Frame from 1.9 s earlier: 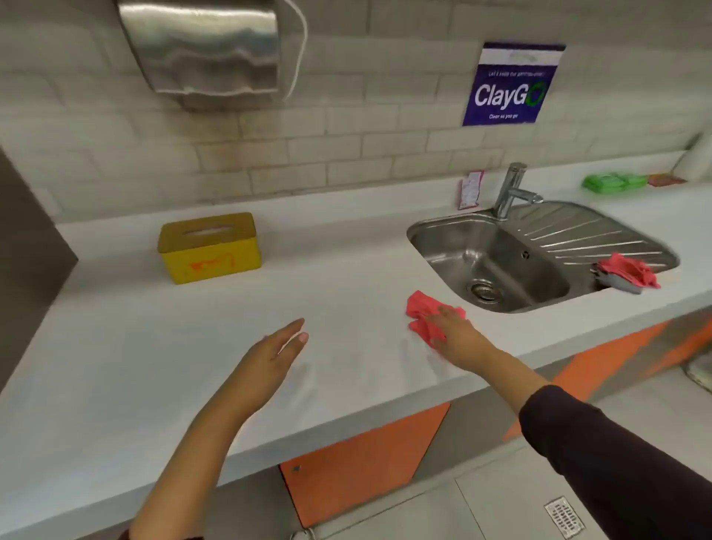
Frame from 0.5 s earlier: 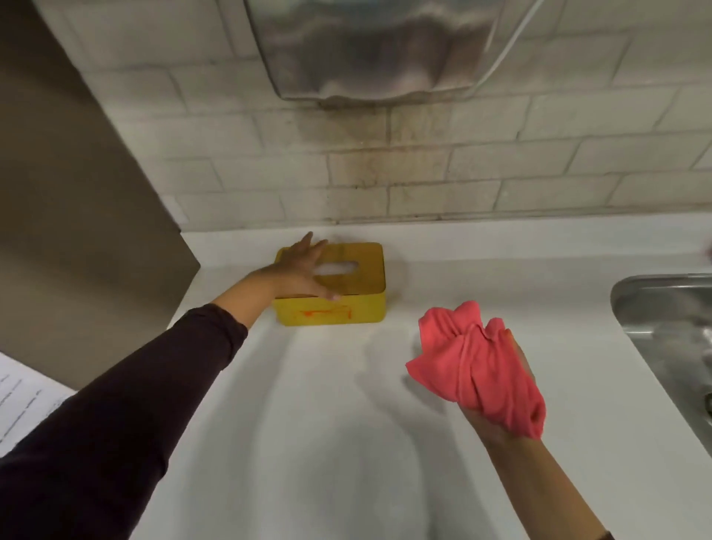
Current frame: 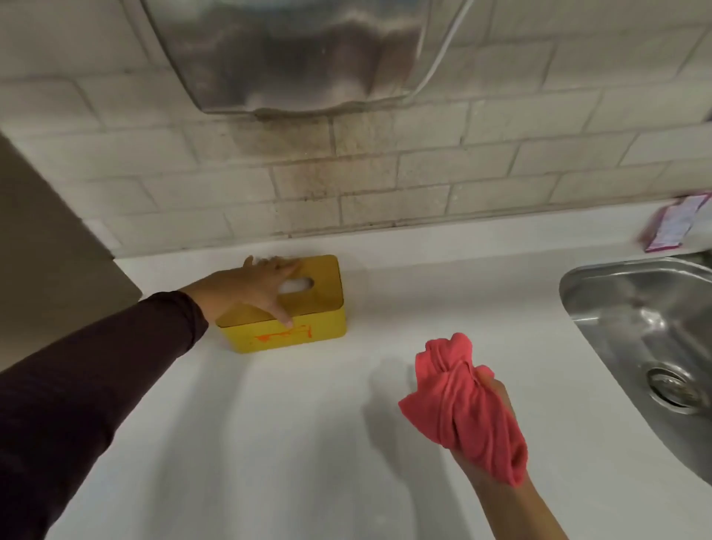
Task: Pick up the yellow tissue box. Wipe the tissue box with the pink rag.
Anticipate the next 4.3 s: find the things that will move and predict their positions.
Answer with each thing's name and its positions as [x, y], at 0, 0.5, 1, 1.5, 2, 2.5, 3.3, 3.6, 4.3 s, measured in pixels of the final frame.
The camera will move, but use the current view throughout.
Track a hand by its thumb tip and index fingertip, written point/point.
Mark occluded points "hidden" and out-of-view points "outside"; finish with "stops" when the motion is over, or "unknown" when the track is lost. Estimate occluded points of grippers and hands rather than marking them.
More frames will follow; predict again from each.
yellow tissue box: [314, 356] [351, 424] [360, 459] [370, 456] [373, 447] [375, 449] [379, 446] [380, 445] [386, 439]
pink rag: hidden [526, 474] [451, 458] [451, 448] [441, 458] [424, 474] [406, 490] [427, 495] [378, 514]

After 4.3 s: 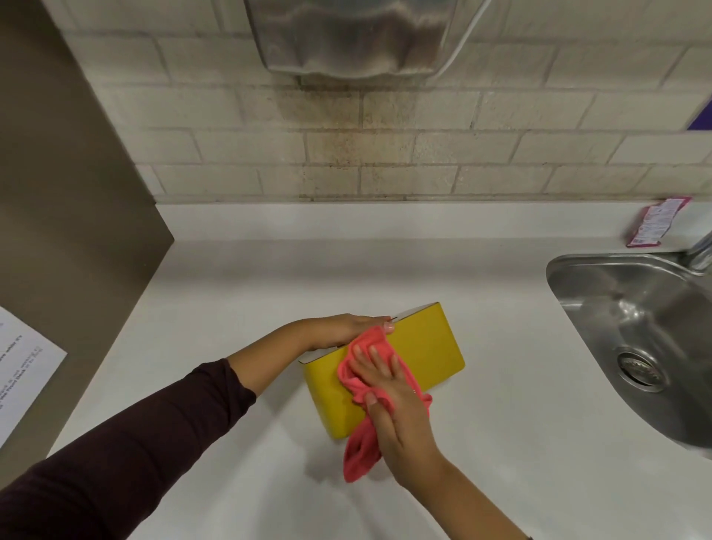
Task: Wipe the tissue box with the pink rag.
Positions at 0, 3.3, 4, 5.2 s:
yellow tissue box: [384, 365] hidden [331, 360] [348, 354]
pink rag: [378, 392] hidden [380, 351] [366, 386]

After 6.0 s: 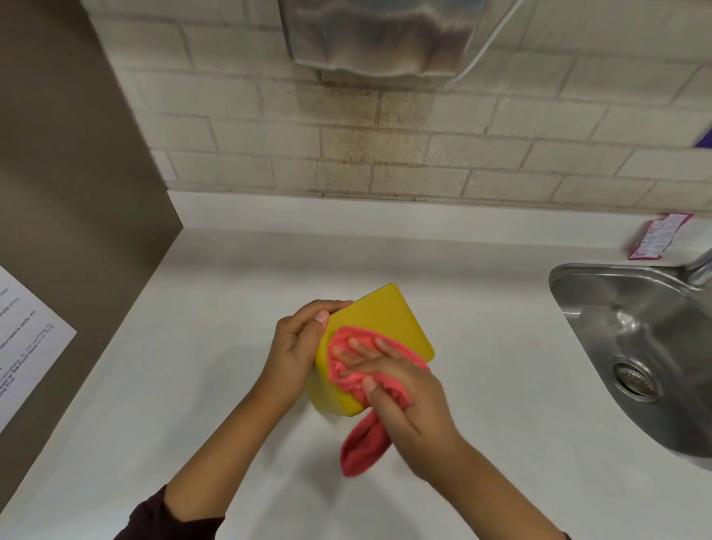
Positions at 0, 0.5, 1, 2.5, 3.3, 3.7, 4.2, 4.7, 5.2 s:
yellow tissue box: [369, 347] [351, 349] [319, 402] [316, 387] [322, 382] [318, 381] [318, 379] [316, 382] [320, 421]
pink rag: [373, 384] [411, 378] [441, 373] [393, 369] [352, 383] [375, 361] [332, 383] [436, 385] [460, 399]
left hand: [327, 312]/[355, 308] [307, 346]/[317, 307] [282, 357]/[304, 370] [278, 325]/[264, 368] [284, 312]/[272, 355] [285, 310]/[281, 347] [279, 306]/[263, 359] [296, 336]/[308, 333] [336, 387]/[326, 378]

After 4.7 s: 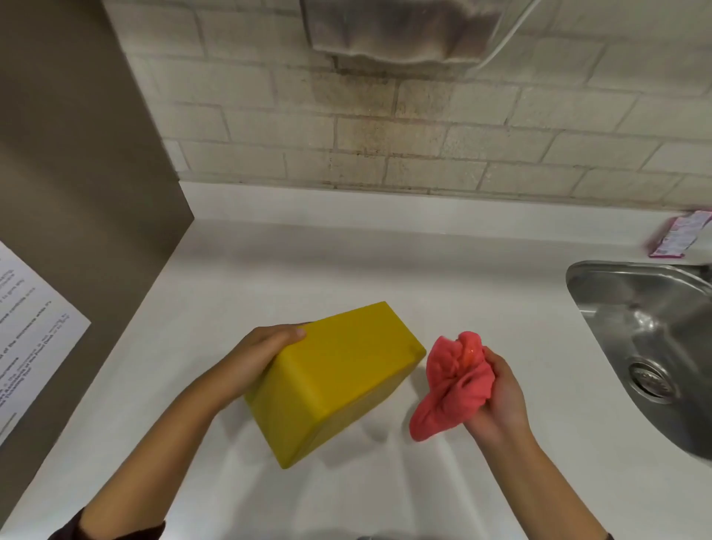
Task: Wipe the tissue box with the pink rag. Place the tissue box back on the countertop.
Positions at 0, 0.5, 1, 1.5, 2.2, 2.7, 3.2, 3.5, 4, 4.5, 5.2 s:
yellow tissue box: [332, 379] [338, 418] [371, 370] [368, 361] [347, 354] [343, 350] [343, 341] [339, 343] [363, 347] [372, 347] [380, 355]
pink rag: [454, 384] [479, 399] [512, 353] [432, 319] [388, 327] [389, 308] [412, 317] [387, 304] [468, 367] [486, 417] [639, 484]
left hand: [312, 331]/[323, 329] [352, 384]/[340, 374] [337, 398]/[345, 357] [330, 402]/[347, 351] [323, 406]/[317, 356] [318, 408]/[314, 358] [324, 401]/[332, 341] [331, 399]/[335, 340] [368, 399]/[375, 344] [405, 380]/[403, 343] [578, 453]/[604, 458]
right hand: [470, 345]/[465, 352] [476, 377]/[490, 368] [543, 322]/[521, 316] [408, 335]/[432, 290] [371, 326]/[366, 295] [367, 297]/[371, 286] [398, 288]/[399, 289] [361, 307]/[369, 286] [464, 349]/[469, 335] [490, 397]/[499, 383] [685, 472]/outside

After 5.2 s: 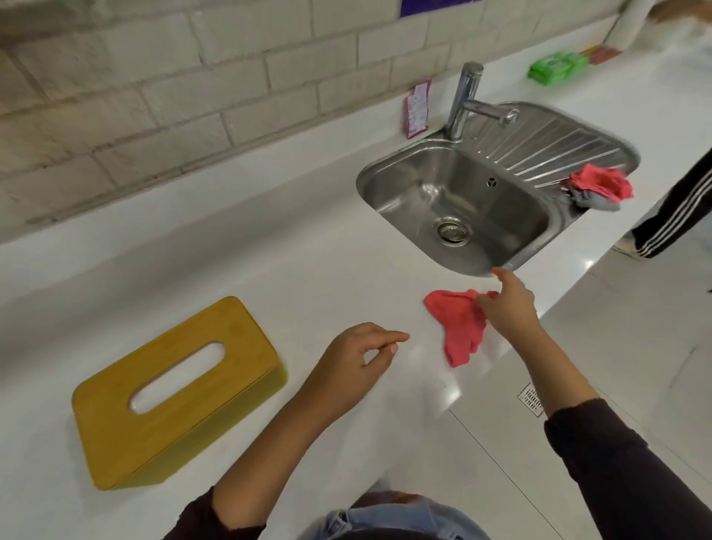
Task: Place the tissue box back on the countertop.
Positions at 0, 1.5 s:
yellow tissue box: [180, 393] [127, 269]
left hand: [396, 345]/[413, 335] [118, 292]/[127, 271]
right hand: [476, 294]/[489, 275] [174, 273]/[168, 246]

